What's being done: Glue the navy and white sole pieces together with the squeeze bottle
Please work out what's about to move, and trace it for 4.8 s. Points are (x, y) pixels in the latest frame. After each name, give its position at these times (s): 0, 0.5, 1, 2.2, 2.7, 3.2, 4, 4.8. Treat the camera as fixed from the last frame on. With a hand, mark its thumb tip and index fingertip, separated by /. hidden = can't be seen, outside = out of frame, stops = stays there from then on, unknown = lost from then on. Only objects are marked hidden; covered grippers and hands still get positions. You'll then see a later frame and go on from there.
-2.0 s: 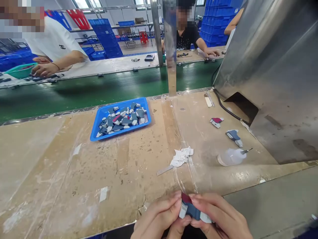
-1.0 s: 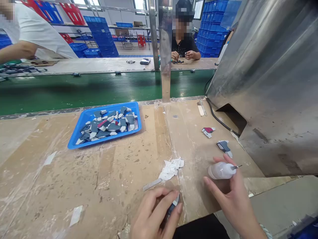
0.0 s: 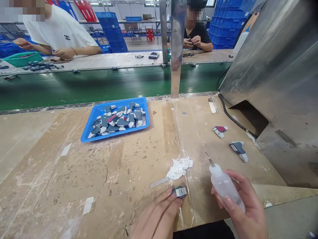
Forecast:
translucent squeeze bottle: (226, 189) (222, 191) (227, 180) (232, 214) (230, 212) (242, 200) (238, 207) (230, 207)
navy, white and maroon sole piece: (180, 193) (182, 193) (182, 194) (182, 196) (182, 195) (182, 195) (194, 204) (192, 199)
left hand: (170, 204)/(181, 203) (173, 207)/(185, 206) (174, 208)/(186, 205) (179, 209)/(188, 208) (178, 209)/(187, 207) (177, 213)/(187, 208) (192, 215)/(191, 204) (188, 203)/(190, 200)
right hand: (222, 193)/(221, 175) (216, 199)/(218, 178) (227, 188)/(225, 172) (227, 231)/(226, 206) (228, 229)/(225, 204) (255, 211)/(239, 194) (256, 216)/(241, 196) (245, 206)/(237, 191)

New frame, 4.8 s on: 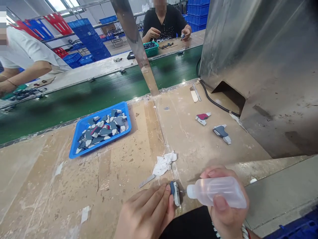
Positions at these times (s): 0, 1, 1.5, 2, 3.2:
translucent squeeze bottle: (218, 192) (210, 203) (210, 203) (209, 200) (229, 184)
navy, white and maroon sole piece: (175, 193) (174, 192) (174, 192) (174, 193) (163, 196)
left hand: (170, 198)/(173, 194) (170, 196)/(176, 196) (169, 196)/(175, 199) (170, 195)/(172, 205) (161, 203)/(165, 189)
right hand: (214, 193)/(211, 178) (199, 215)/(203, 190) (199, 213)/(202, 191) (198, 206)/(198, 187) (234, 179)/(219, 176)

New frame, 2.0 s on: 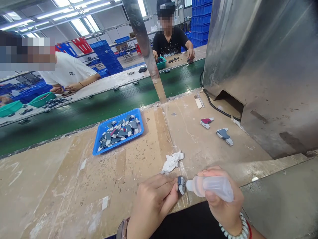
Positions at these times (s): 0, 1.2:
translucent squeeze bottle: (211, 187) (230, 178)
navy, white and maroon sole piece: (181, 185) (172, 187)
left hand: (179, 185)/(180, 195) (170, 192)/(173, 181)
right hand: (202, 191)/(202, 177) (234, 172)/(221, 172)

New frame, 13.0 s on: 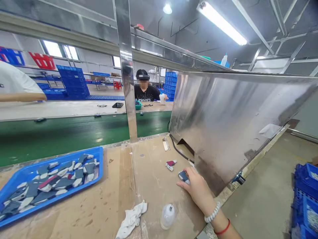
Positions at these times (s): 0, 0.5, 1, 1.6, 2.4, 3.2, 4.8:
navy, white and maroon sole piece: (184, 177) outside outside outside outside outside outside
right hand: (181, 179)/(183, 174) (206, 222)/(188, 220) outside outside outside outside (203, 218)/(202, 206)

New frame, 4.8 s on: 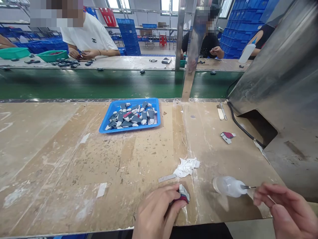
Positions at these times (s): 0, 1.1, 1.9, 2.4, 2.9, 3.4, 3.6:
navy, white and maroon sole piece: (182, 195) (184, 201) outside outside outside outside outside
left hand: (178, 201)/(180, 200) (180, 209)/(182, 207) outside outside outside/(198, 217) outside/(198, 222) outside/(189, 235)
right hand: (268, 203)/(269, 192) (218, 188)/(225, 173) outside outside outside outside outside

